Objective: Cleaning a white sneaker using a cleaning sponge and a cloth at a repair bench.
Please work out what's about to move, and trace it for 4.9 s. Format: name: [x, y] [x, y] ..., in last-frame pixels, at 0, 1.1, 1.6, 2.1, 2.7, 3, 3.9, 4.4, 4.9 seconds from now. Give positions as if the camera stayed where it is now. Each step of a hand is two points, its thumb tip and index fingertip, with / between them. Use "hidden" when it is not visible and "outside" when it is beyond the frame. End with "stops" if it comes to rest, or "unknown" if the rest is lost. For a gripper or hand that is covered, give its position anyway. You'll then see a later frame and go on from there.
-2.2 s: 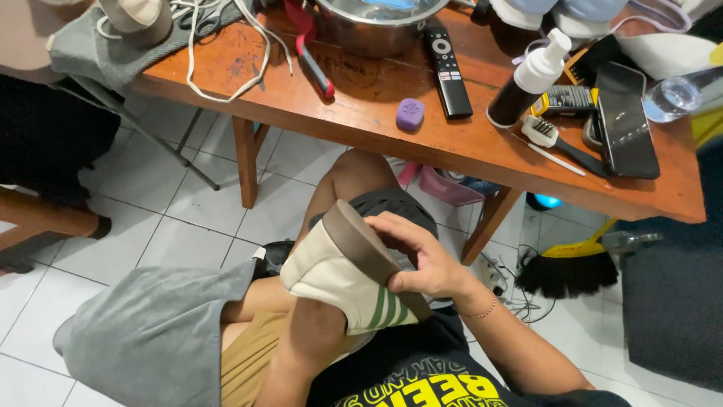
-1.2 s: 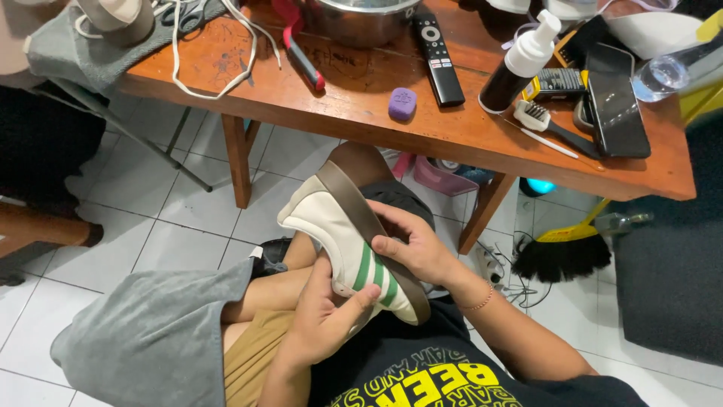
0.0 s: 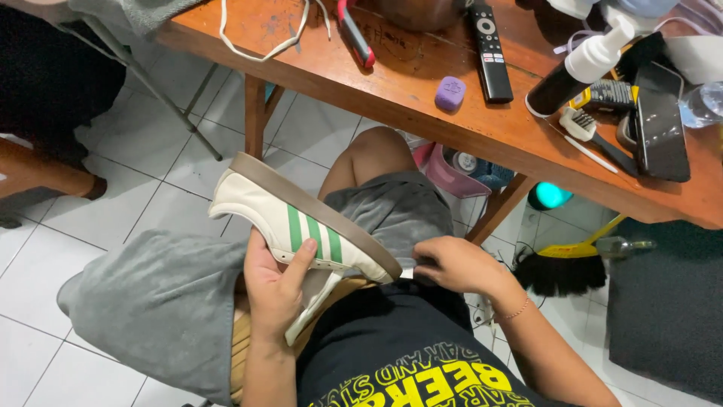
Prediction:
white sneaker with green stripes: [303, 224] [319, 218] [359, 215] [398, 226] [411, 221] [412, 224] [404, 223] [408, 225] [410, 223]
small grey cleaning cloth: [395, 220] hidden hidden [686, 245] [576, 244] [524, 256] [486, 249] [498, 258] [506, 258]
black smartphone: [662, 120] [662, 120] [662, 120] [662, 120] [662, 120] [662, 120] outside outside [680, 107]
left hand: [311, 235]/[289, 215] [333, 240]/[310, 208] [362, 261]/[355, 247] [395, 242]/[400, 219] [455, 292]/[460, 227] [427, 271]/[431, 274] [411, 272]/[416, 271] [419, 276]/[434, 273] [417, 277]/[424, 275]

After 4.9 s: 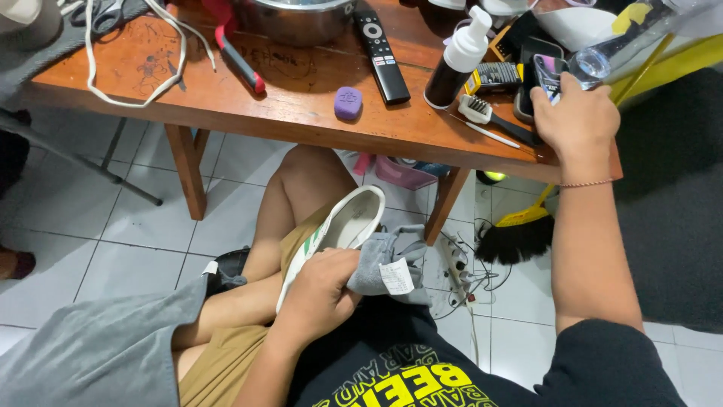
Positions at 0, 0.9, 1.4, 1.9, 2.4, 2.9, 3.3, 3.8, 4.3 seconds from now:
white sneaker with green stripes: [334, 235] [336, 232] [322, 233] [314, 237] [280, 271] [324, 231] [333, 232] [344, 267] [361, 292]
small grey cleaning cloth: [390, 262] [381, 253] [369, 263] [359, 267] [350, 192] [437, 203] [472, 171] [482, 169] [487, 161]
clear plastic water bottle: [621, 40] hidden hidden [275, 60] [284, 62] stops
left hand: [352, 287]/[357, 284] [355, 281]/[358, 275] [356, 285]/[352, 270] [347, 277]/[345, 271] [356, 208]/[347, 196] [353, 214]/[341, 218] [344, 259]/[339, 263] [342, 331]/[339, 322] [358, 319]/[353, 275]

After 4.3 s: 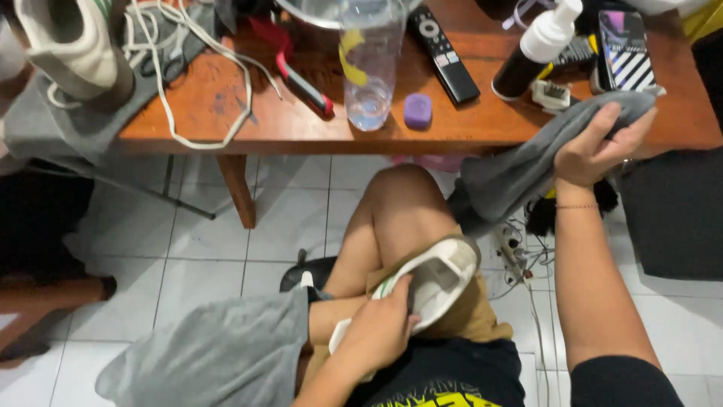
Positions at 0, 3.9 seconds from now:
white sneaker with green stripes: [416, 291] [370, 249]
left hand: [414, 316]/[407, 274] [380, 244]/[390, 226]

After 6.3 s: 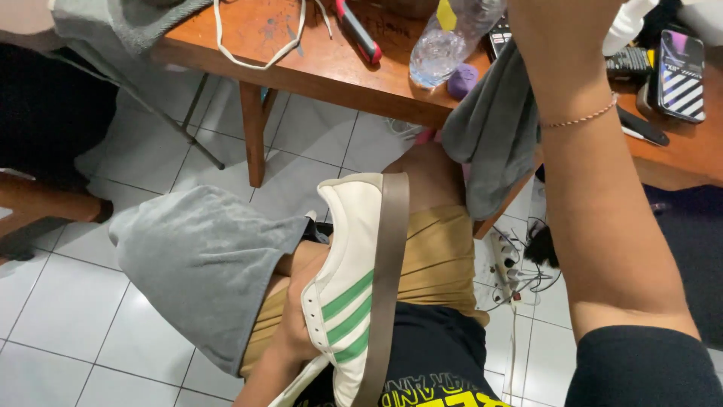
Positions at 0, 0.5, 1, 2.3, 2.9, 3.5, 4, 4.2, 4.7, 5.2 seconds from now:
white sneaker with green stripes: [356, 283] [335, 276] [384, 289] [420, 307] [422, 315] [419, 317] [421, 322] [421, 331] [424, 331] [425, 325]
small grey cleaning cloth: hidden hidden [541, 198] [482, 240] [471, 270] [468, 259] [469, 242] [465, 235] [479, 248] [508, 255]
left hand: [352, 298]/[353, 285] [323, 291]/[335, 262] [374, 310]/[391, 277] [419, 324]/[433, 263] [425, 320]/[438, 260] [419, 313]/[433, 259] [427, 324]/[440, 270] [431, 332]/[446, 275] [434, 340]/[452, 277] [428, 325]/[448, 271]

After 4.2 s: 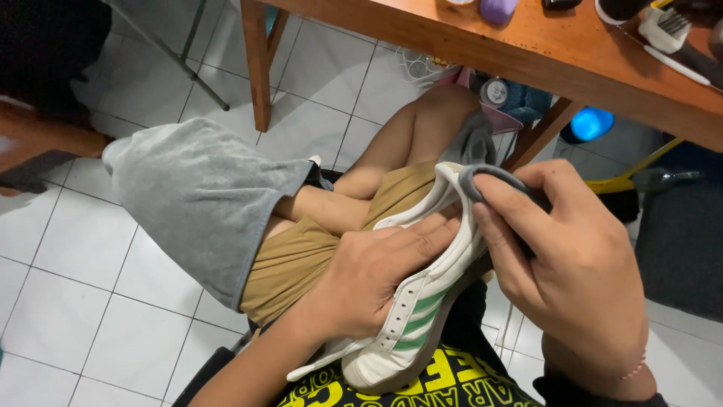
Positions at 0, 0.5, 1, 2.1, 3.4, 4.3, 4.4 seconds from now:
white sneaker with green stripes: [427, 283] [430, 283] [432, 276] [443, 213] [450, 205] [464, 223] [463, 224]
small grey cleaning cloth: [488, 181] [503, 197] [535, 207] [513, 243] [487, 227] [537, 267] [537, 271]
left hand: [437, 284]/[460, 226] [440, 292]/[468, 228] [435, 277]/[464, 221] [425, 251]/[432, 251] [434, 230]/[427, 271] [438, 265]/[452, 279] [435, 268]/[450, 278]
right hand: [485, 207]/[484, 177] [505, 228]/[503, 192] [538, 214]/[534, 190] [508, 246]/[523, 244] [481, 237]/[485, 230] [531, 273]/[536, 269] [531, 278]/[535, 272]

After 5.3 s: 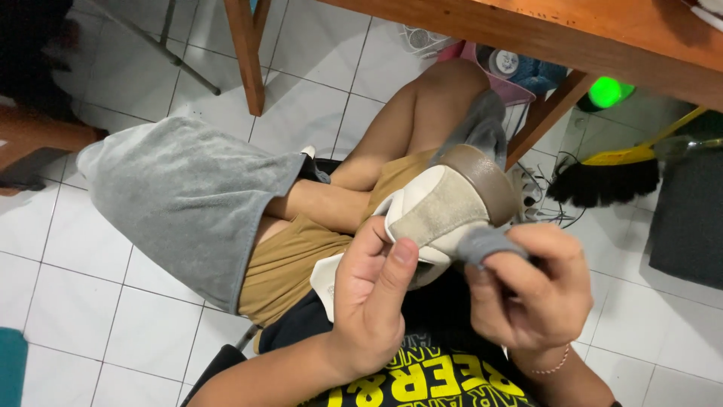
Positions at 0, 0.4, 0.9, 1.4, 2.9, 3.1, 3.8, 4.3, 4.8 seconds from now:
white sneaker with green stripes: [443, 215] [443, 208] [437, 212] [429, 198] [436, 188] [435, 181] [393, 189] [378, 247] [399, 265]
small grey cleaning cloth: [488, 245] [487, 222] [484, 217] [473, 206] [478, 235] [489, 211] [474, 225] [470, 209] [464, 201]
left hand: [404, 247]/[424, 230] [404, 234]/[428, 212] [405, 230]/[427, 212] [405, 225]/[435, 210] [418, 228]/[434, 176] [426, 217]/[440, 170] [407, 200]/[403, 183] [386, 208]/[374, 204] [409, 216]/[387, 235]
right hand: [475, 263]/[484, 258] [476, 237]/[486, 233] [475, 231]/[483, 224] [461, 223]/[470, 214] [490, 228]/[488, 225] [520, 176]/[502, 158] [496, 216]/[481, 192] [472, 218]/[468, 208] [444, 205]/[450, 196]

